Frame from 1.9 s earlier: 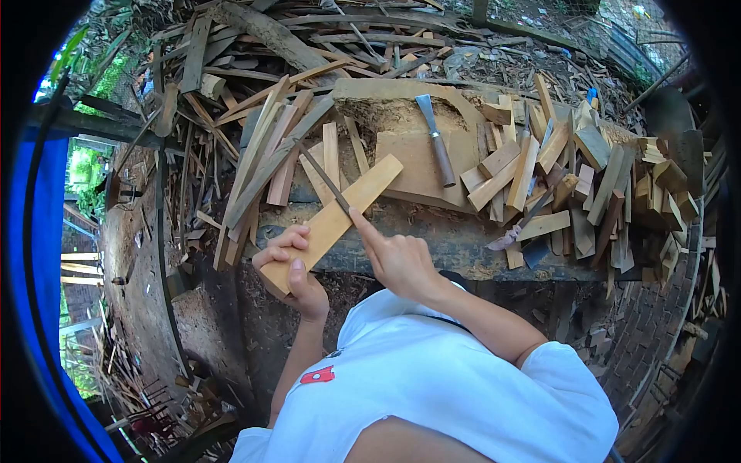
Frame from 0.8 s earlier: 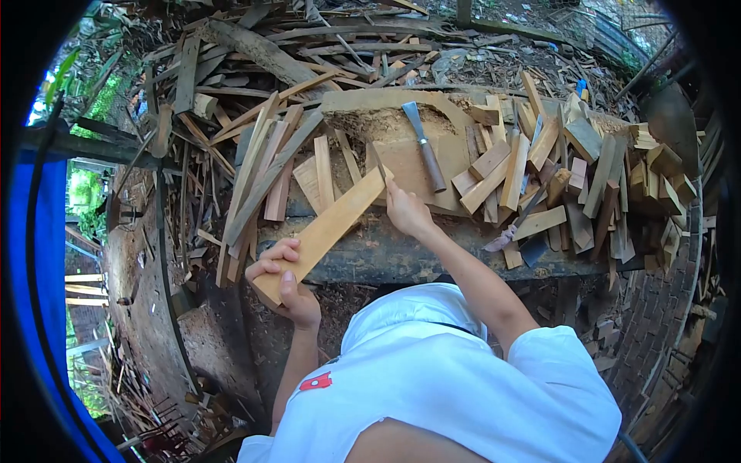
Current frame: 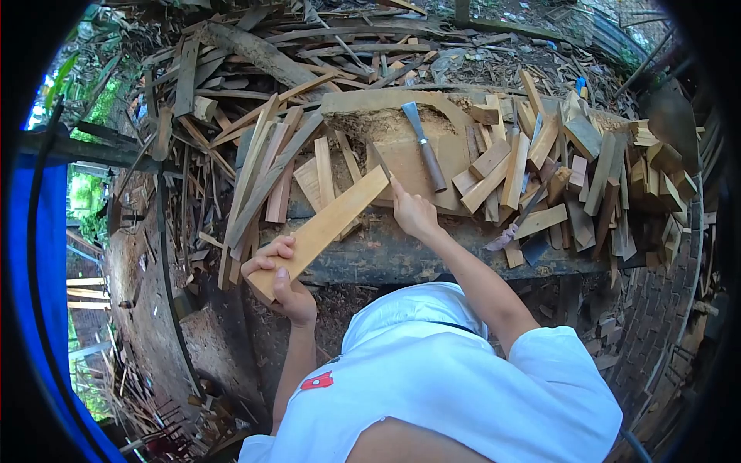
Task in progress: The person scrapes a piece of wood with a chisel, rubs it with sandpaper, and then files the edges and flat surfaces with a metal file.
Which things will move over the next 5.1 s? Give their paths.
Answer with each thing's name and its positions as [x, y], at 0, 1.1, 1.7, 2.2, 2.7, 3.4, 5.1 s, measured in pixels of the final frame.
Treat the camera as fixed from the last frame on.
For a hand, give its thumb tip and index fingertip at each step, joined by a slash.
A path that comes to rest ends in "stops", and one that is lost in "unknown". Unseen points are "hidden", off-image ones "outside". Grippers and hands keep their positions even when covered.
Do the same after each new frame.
light wooden plank: [321, 230] [321, 220] [328, 203] [333, 208] [335, 208] [335, 214] [330, 215]
metal file: [381, 164] [376, 164] [356, 148] [328, 178] [351, 150] [362, 151] [334, 171]
left hand: [283, 270]/[268, 261] [255, 249]/[259, 246] [276, 256]/[268, 235] [309, 261]/[297, 236] [311, 261]/[301, 234] [310, 265]/[298, 241] [304, 265]/[295, 241]
right hand: [396, 201]/[393, 181] [397, 201]/[394, 184] [379, 191]/[376, 168] [375, 223]/[361, 196] [383, 204]/[374, 175] [392, 194]/[385, 175] [373, 224]/[360, 193]

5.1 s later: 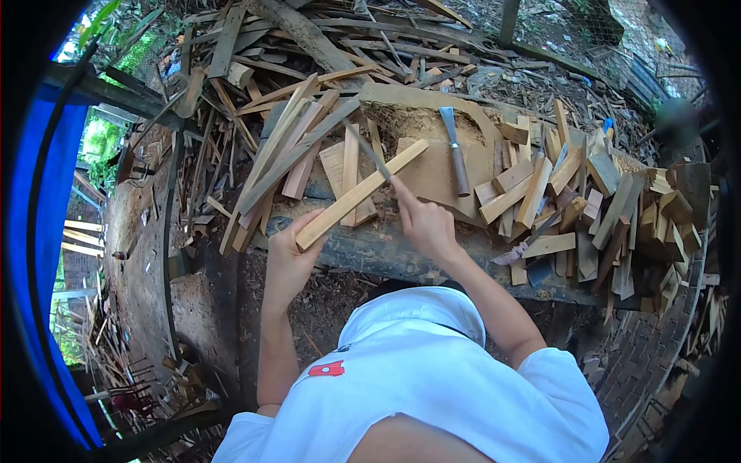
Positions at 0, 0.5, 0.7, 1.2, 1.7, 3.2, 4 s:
light wooden plank: [362, 192] [363, 192] [362, 190] [363, 190] [362, 190] [378, 186] [369, 183]
metal file: [370, 153] [388, 145] [363, 159] [420, 148] [426, 145] [421, 148] [421, 151]
left hand: [326, 236]/[322, 211] [325, 237]/[323, 212] [325, 236]/[322, 212] [323, 235]/[321, 208] [322, 234]/[321, 205] [336, 227]/[324, 180] [323, 223]/[313, 176]
right hand: [398, 211]/[392, 179] [409, 197]/[404, 168] [402, 209]/[394, 180] [428, 185]/[425, 163] [434, 179]/[434, 161] [431, 186]/[432, 170] [429, 174]/[428, 159]

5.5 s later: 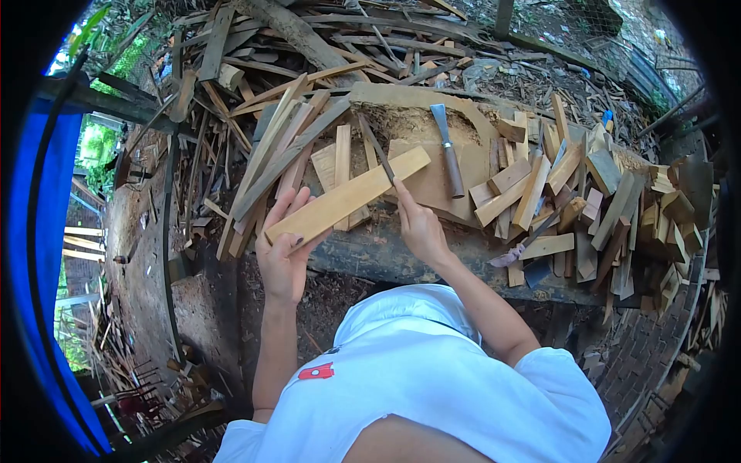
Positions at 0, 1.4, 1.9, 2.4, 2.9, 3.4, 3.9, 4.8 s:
metal file: [379, 150] [395, 154] [375, 151] [384, 150] [412, 150] [424, 143] [367, 154] [303, 176]
left hand: [298, 237]/[293, 191] [302, 247]/[296, 205] [302, 247]/[296, 205] [298, 244]/[294, 202] [293, 235]/[287, 193] [289, 230]/[284, 187] [286, 227]/[279, 185] [274, 210]/[272, 186]
right hand: [405, 201]/[403, 175] [407, 193]/[405, 170] [401, 199]/[398, 177] [410, 195]/[408, 175] [419, 181]/[419, 164] [429, 181]/[432, 162] [388, 204]/[384, 175] [359, 237]/[344, 200]

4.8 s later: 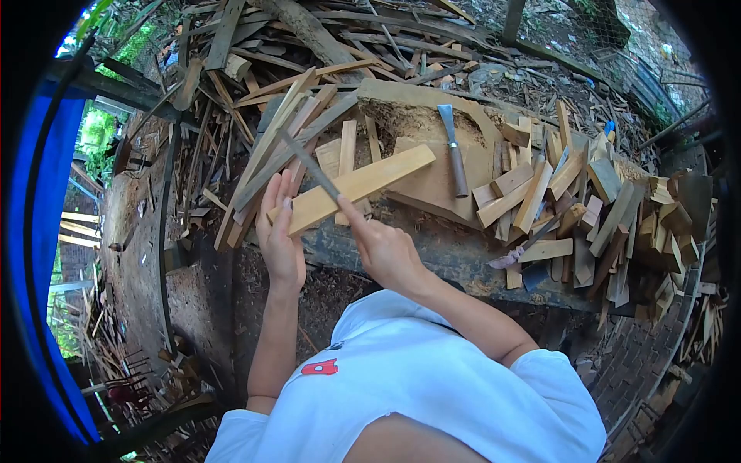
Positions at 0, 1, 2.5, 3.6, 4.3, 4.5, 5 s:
metal file: [311, 166] [375, 146] [402, 136] [395, 135] [418, 151] [423, 149] [432, 142]
left hand: [282, 198]/[280, 174] [286, 200]/[275, 173] [299, 215]/[289, 173] [299, 210]/[287, 170] [300, 217]/[288, 175] stops
right hand: [365, 230]/[352, 192] [401, 200]/[394, 171] [414, 184]/[412, 161] [415, 182]/[413, 164] [423, 180]/[423, 159] [428, 182]/[429, 161] [437, 181]/[439, 162]

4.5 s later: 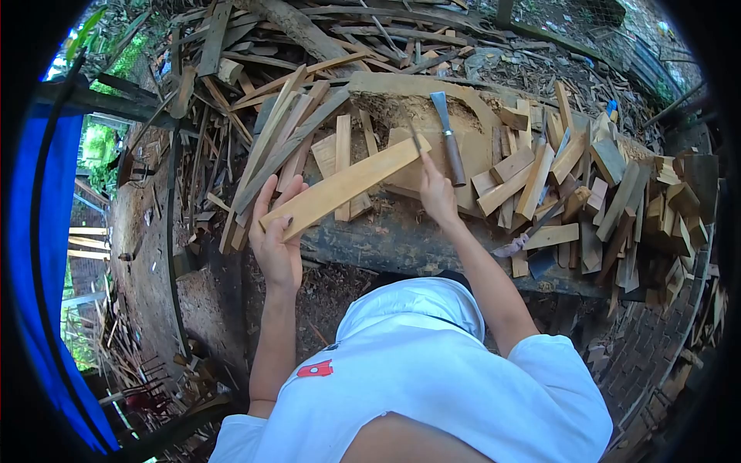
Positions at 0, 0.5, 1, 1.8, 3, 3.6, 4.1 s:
metal file: [416, 139] [425, 132] [388, 131] [378, 133] [369, 142] [404, 142] [418, 133]
right hand: [423, 172]/[423, 151] [433, 171]/[434, 151] [411, 183]/[407, 159] [403, 182]/[399, 150] [394, 189]/[389, 161] [415, 177]/[413, 153] [425, 164]/[424, 145]

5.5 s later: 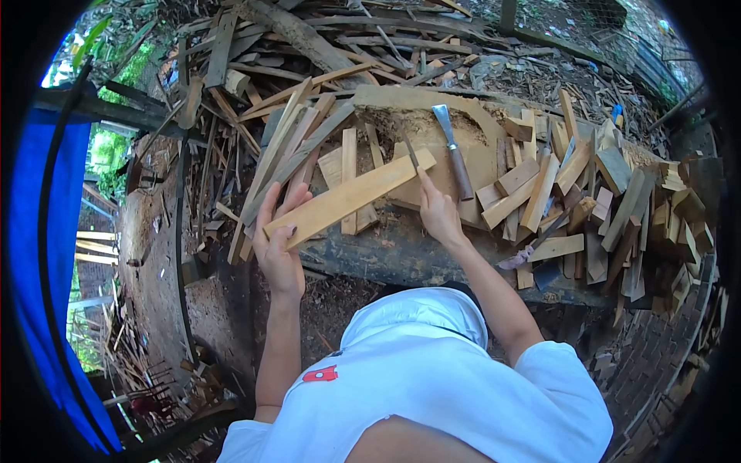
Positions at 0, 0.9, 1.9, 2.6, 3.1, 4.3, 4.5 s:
light wooden plank: [350, 197] [351, 203] [353, 206] [354, 213] [349, 214] [399, 201] [386, 221]
metal file: [411, 152] [380, 150] [415, 158] [425, 148] [434, 149] [527, 85] [474, 83]
left hand: [290, 226]/[277, 183] [296, 234]/[283, 190] [296, 239]/[286, 196] [304, 247]/[296, 207] [294, 252]/[295, 229] [349, 265]/[360, 247] [390, 252]/[401, 232]
right hand: [427, 186]/[425, 165] [412, 207]/[407, 177] [421, 191]/[419, 165] [430, 190]/[431, 169] [438, 179]/[440, 169] [497, 141]/[486, 147] [455, 146]/[446, 151]

